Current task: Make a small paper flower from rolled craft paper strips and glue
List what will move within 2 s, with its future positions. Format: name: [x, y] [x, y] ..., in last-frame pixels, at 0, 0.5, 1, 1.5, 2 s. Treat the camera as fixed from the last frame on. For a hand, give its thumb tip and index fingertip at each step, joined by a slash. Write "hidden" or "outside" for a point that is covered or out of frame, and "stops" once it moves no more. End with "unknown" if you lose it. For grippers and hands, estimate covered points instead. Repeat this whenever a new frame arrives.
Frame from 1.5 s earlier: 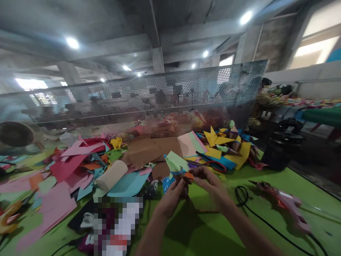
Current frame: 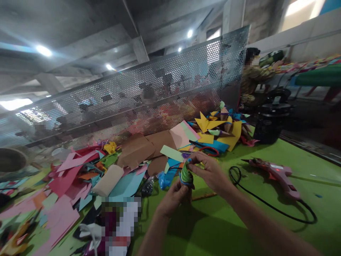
green and blue rolled paper flower: [186, 176] [176, 166] [182, 167] [179, 173] [181, 170]
left hand: [186, 186]/[193, 188] [177, 177]/[184, 176] unknown
right hand: [187, 163]/[189, 167] [183, 172]/[181, 165] [178, 179]/[176, 169] [182, 181]/[179, 170] [181, 180]/[179, 171]

